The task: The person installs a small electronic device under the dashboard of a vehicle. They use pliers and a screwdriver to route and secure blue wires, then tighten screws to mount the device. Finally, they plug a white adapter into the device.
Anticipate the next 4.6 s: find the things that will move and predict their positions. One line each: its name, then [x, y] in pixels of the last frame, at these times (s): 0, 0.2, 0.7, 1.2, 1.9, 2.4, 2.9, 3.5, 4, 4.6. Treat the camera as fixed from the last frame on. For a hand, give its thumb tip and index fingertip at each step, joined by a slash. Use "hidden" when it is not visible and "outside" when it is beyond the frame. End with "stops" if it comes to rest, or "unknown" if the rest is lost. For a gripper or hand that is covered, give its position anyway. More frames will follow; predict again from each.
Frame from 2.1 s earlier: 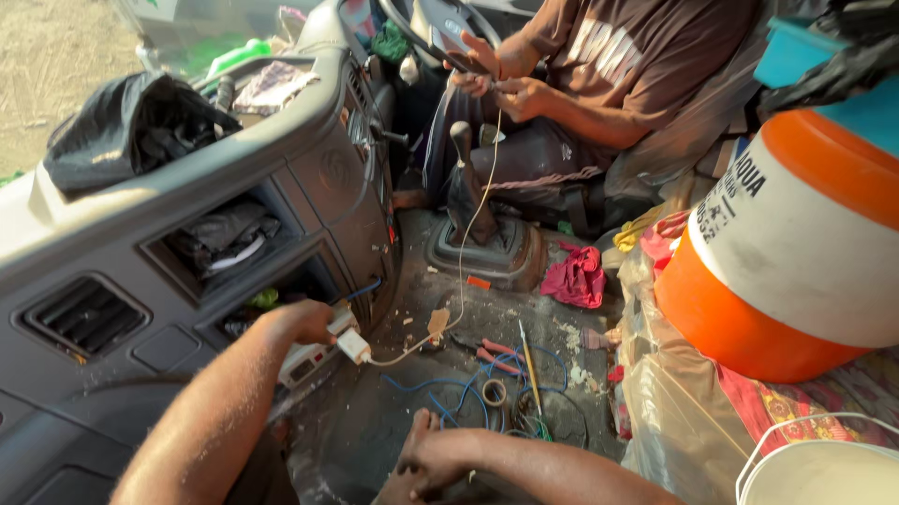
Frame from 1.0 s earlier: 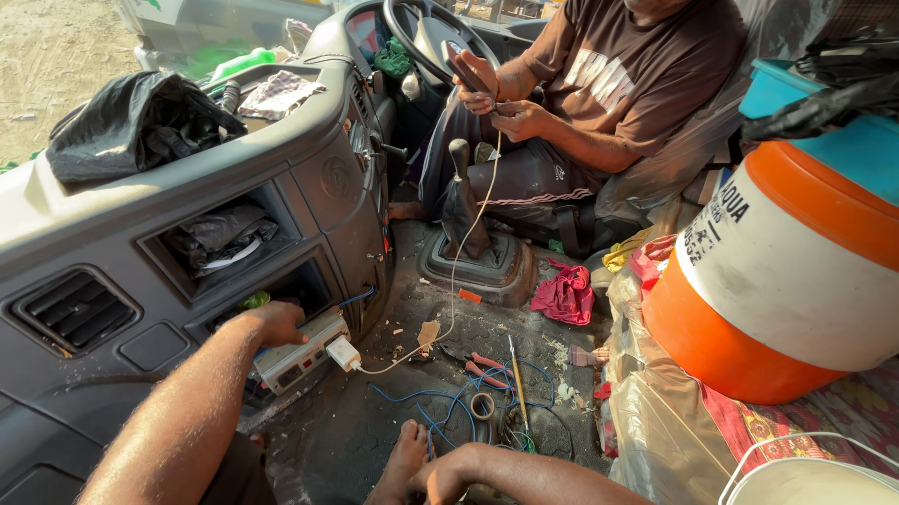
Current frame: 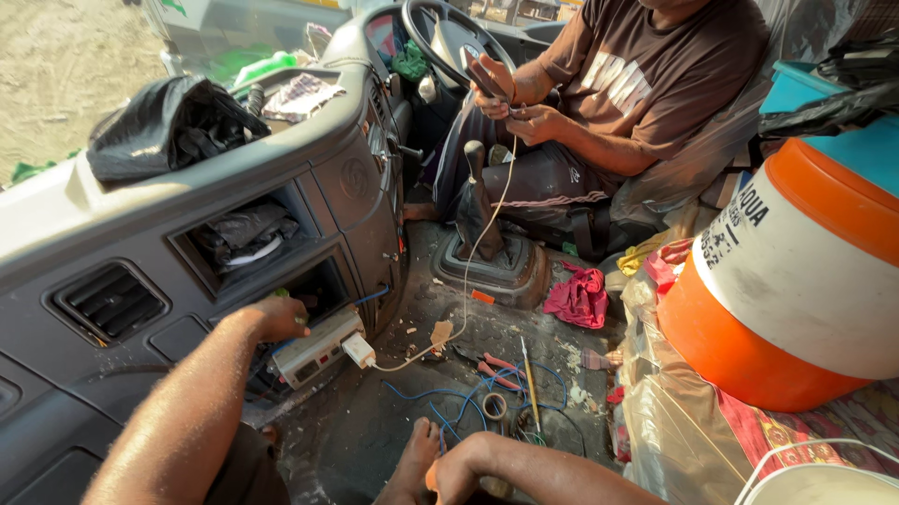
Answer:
white charger adapter with cable: [358, 351] [358, 351] [358, 351] [358, 351] [358, 351] [358, 351] [358, 351] [374, 354] [351, 393] [342, 391]
left hand: [308, 336]/[303, 316] [309, 335]/[305, 315] [307, 335]/[304, 316] [306, 337]/[301, 317] [307, 337]/[304, 317] [305, 333]/[309, 319] [302, 338]/[302, 316] [274, 343]/[273, 321] stops
right hand: outside/[446, 495] outside/[444, 492] outside/[443, 501] outside outside outside/[439, 504] [377, 375]/[400, 340] [382, 366]/[406, 347] [355, 406]/[380, 391] [342, 404]/[366, 388]

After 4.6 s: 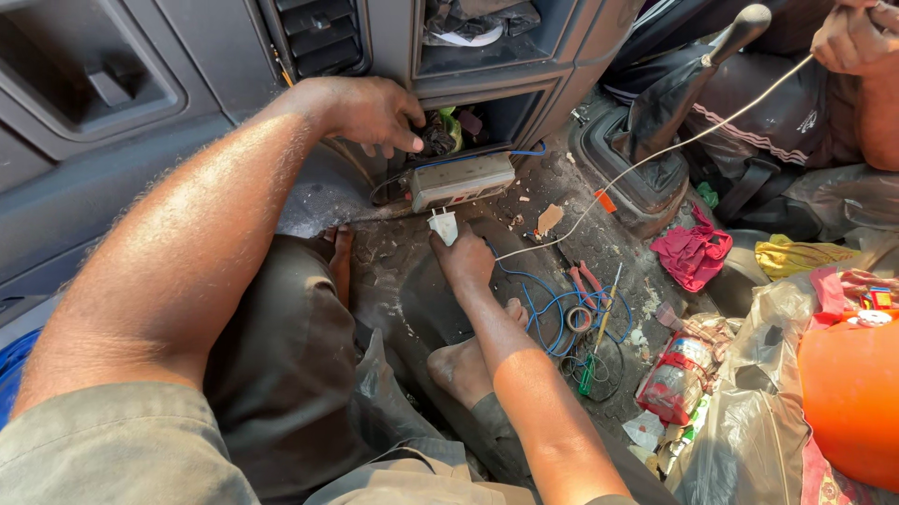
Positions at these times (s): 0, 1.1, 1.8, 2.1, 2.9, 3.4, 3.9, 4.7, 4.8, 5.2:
left hand: [418, 149]/[416, 117] [397, 156]/[396, 135] [386, 142]/[383, 119] [385, 141]/[381, 116] [384, 140]/[378, 117] [382, 141]/[377, 118] [382, 141]/[376, 123] [387, 145]/[384, 126] [394, 145]/[391, 125] [405, 151]/[402, 126]
right hand: [433, 235]/[457, 230] [413, 233]/[444, 220] [456, 374]/[472, 349] [451, 375]/[469, 342] [485, 293]/[497, 291] [447, 344]/[488, 291] [445, 345]/[468, 314] [447, 369]/[464, 332] [457, 354]/[476, 330] [496, 249]/[515, 211]

